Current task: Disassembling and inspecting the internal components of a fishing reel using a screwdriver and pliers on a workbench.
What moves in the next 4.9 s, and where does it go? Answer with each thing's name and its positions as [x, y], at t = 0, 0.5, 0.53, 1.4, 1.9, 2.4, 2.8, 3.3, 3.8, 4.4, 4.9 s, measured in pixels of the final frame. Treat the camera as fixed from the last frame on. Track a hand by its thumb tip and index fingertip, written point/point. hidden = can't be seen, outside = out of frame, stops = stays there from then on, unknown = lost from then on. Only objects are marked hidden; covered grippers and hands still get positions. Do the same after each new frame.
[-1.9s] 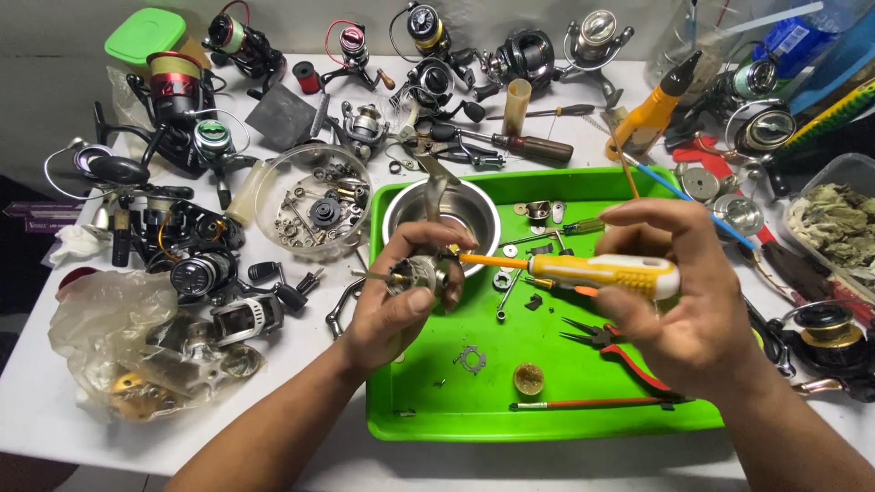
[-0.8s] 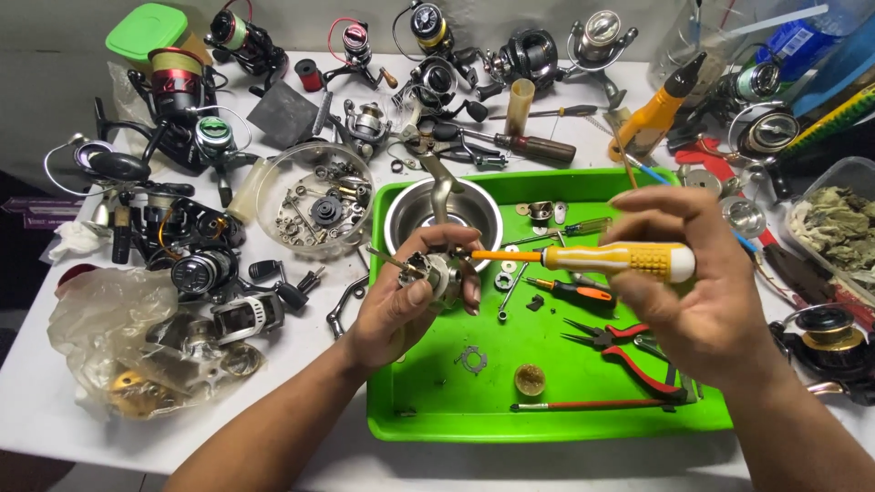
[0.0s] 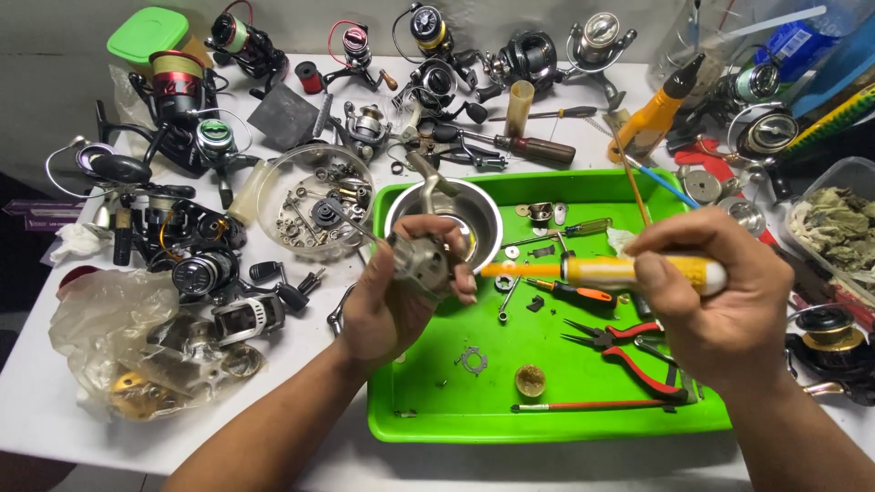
silver fishing reel body: [425, 264] [409, 282] [409, 282] [403, 277] [407, 272] [406, 269] [407, 273] [408, 270] [406, 269] [409, 271] [413, 274]
yellow and white screwdriver: [612, 273] [555, 315] [555, 315] [533, 317] [539, 314] [545, 292] [549, 293] [552, 295] [552, 291] [555, 291] [569, 295]
silver reel side cover: [432, 268] [414, 290] [413, 290] [417, 287] [418, 286] [420, 282] [422, 288] [423, 284] [423, 286] [425, 287] [430, 289]
left hand: [385, 247]/[448, 235] [395, 267]/[418, 270] [395, 266]/[418, 269] [422, 274]/[423, 280] [410, 254]/[432, 255] [330, 280]/[422, 262] [336, 279]/[427, 266] [333, 267]/[424, 259] [336, 266]/[424, 261] [341, 270]/[428, 263] [351, 278]/[436, 268]
right hand: [645, 255]/[638, 252] [572, 312]/[574, 300] [573, 311]/[574, 299] [551, 331]/[541, 316] [551, 346]/[554, 287] [573, 312]/[579, 261] [575, 315]/[577, 252] [577, 321]/[577, 245] [586, 308]/[581, 248] [578, 321]/[578, 242] [603, 311]/[613, 270]

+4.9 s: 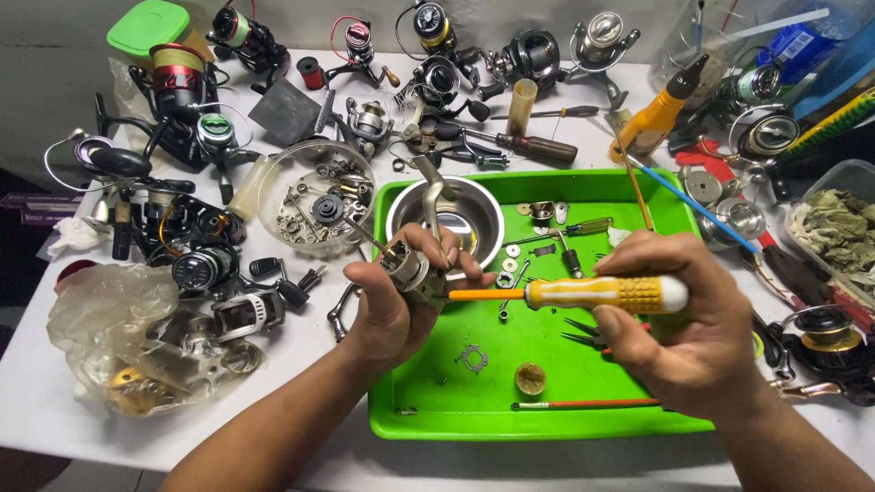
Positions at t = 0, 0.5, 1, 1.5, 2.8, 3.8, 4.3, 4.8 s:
yellow and white screwdriver: [571, 294] [557, 313] [545, 309] [555, 312] [554, 289] [555, 290] [555, 296] [562, 298]
left hand: [354, 275]/[438, 266] [406, 291]/[443, 273] [450, 265]/[439, 275] [453, 268]/[443, 281] [445, 266]/[441, 268] [384, 287]/[442, 261] [386, 288]/[446, 246] [391, 288]/[445, 246]
right hand: [605, 310]/[616, 270] [578, 322]/[555, 298] [565, 334]/[525, 313] [595, 333]/[603, 282] [636, 265]/[565, 247] [588, 308]/[589, 236] [617, 279]/[573, 262] [593, 371]/[596, 229]

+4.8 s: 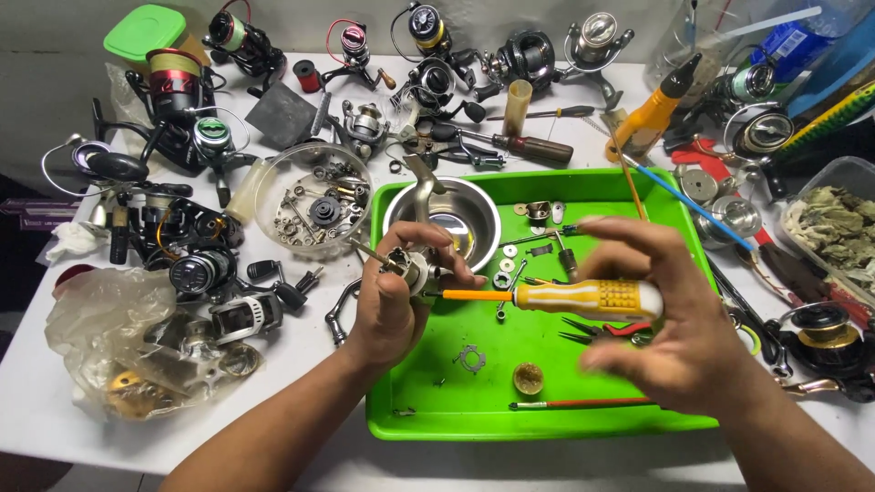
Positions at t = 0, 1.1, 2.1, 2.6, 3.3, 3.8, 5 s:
yellow and white screwdriver: [558, 297] [573, 290] [570, 286] [589, 281] [579, 266] [579, 265] [575, 259]
left hand: [387, 288]/[442, 246] [423, 272]/[448, 242] [441, 272]/[447, 236] [430, 266]/[434, 239] [437, 299]/[448, 242] [435, 300]/[452, 245] [440, 294]/[450, 240]
right hand: [589, 369]/[592, 227] [605, 319]/[625, 219] [616, 313]/[595, 241] [629, 283]/[628, 259] [614, 266]/[611, 251] [616, 264]/[612, 248] [611, 282]/[620, 207]

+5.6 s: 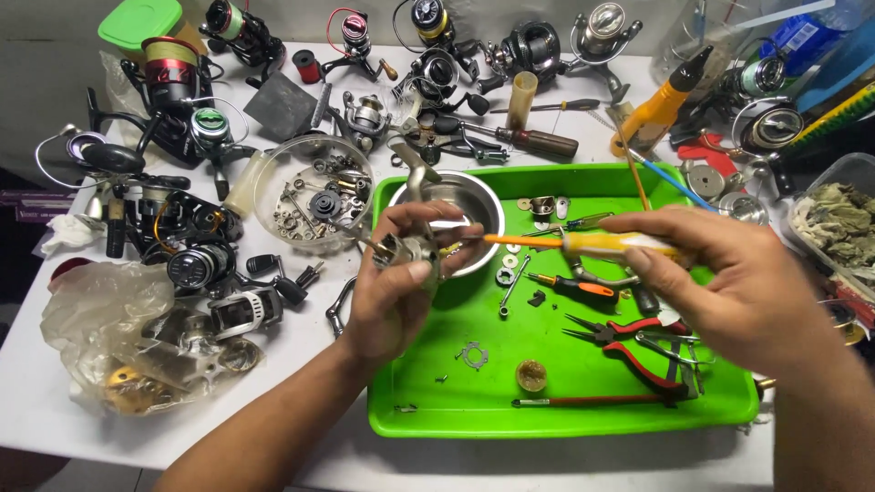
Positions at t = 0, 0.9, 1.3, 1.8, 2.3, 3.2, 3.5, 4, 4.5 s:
silver fishing reel body: [414, 257] [439, 281] [469, 320] [474, 320] [459, 303] [457, 283] [450, 279] [452, 277] [482, 314]
yellow and white screwdriver: [591, 243] [623, 288] [632, 294] stops
silver reel side cover: [428, 265] [460, 281] [465, 287] [471, 294] [477, 301] [474, 291] [467, 290] [468, 287] [504, 309]
left hand: [426, 272]/[433, 221] [452, 313]/[473, 251] [496, 353]/[512, 263] [500, 354]/[513, 260] [481, 341]/[495, 239] [462, 295]/[480, 225] [456, 287]/[476, 225] [457, 289]/[479, 228] [502, 351]/[517, 248]
right hand: [628, 261]/[604, 232] [637, 325]/[638, 285] [515, 298]/[517, 303] [507, 307]/[492, 291] [511, 285]/[524, 308] [501, 314]/[499, 299] [539, 306]/[547, 304] [595, 381]/[602, 378] [527, 300]/[532, 311]

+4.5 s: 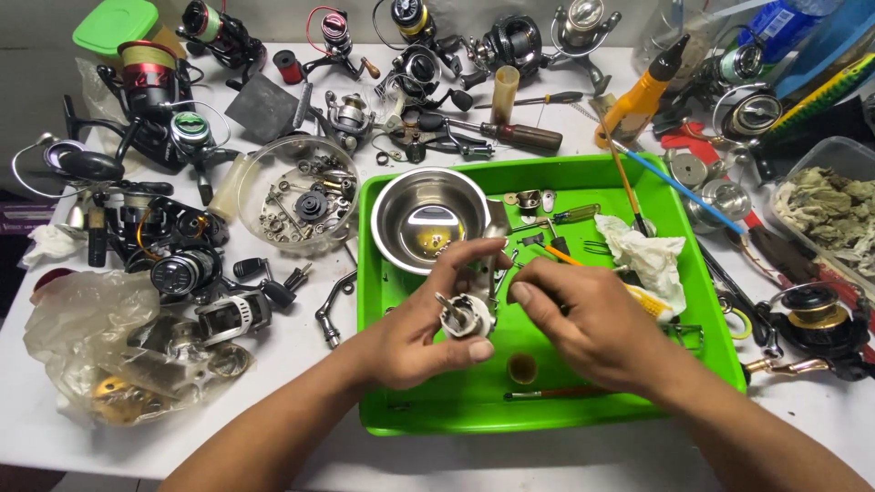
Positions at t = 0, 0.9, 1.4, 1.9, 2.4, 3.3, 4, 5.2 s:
silver fishing reel body: [468, 309] [479, 319] [475, 312] [470, 297] [467, 297] [443, 301] [465, 329] [481, 323]
silver reel side cover: [489, 303] [499, 312] [497, 310] [488, 303] [486, 308] [570, 342] stops
left hand: [489, 346]/[501, 242] [504, 364]/[507, 253] [476, 350]/[507, 258] [471, 324]/[500, 247] [475, 314]/[493, 232] [416, 255]/[473, 254] [424, 263]/[490, 302] [468, 341]/[510, 260]
right hand: [515, 293]/[520, 305] [510, 312]/[521, 318] [508, 310]/[519, 313] [492, 330]/[497, 321] [478, 350]/[485, 283] [579, 370]/[584, 329] [525, 346]/[522, 284] [536, 303]/[533, 263]

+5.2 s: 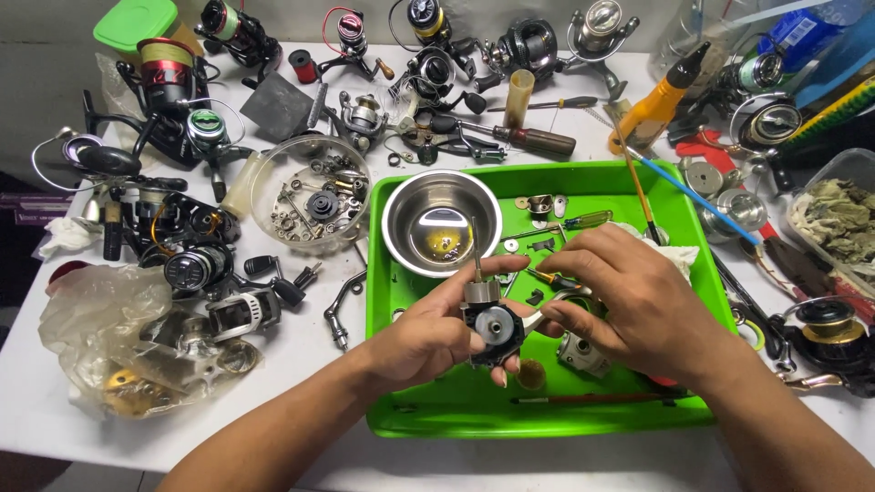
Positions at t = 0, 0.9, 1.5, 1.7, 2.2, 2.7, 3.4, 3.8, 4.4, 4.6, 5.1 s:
silver fishing reel body: [491, 327] [505, 311] [499, 309] [501, 313] [499, 319] [504, 320] [505, 315] [503, 314] [499, 310] stops
left hand: [478, 345]/[522, 264] [503, 321]/[540, 271] [498, 321]/[532, 272] [500, 326]/[536, 281] [493, 300]/[532, 272] [497, 308]/[533, 285] [497, 310]/[533, 275] [497, 309]/[532, 260] [490, 303]/[523, 254] stops
right hand: [547, 309]/[545, 268] [522, 328]/[538, 316] [520, 327]/[533, 315] [521, 328]/[534, 316] [519, 323]/[528, 314] [517, 323]/[536, 321] [524, 325]/[531, 315] [515, 337]/[529, 297] [514, 327]/[517, 287] stops

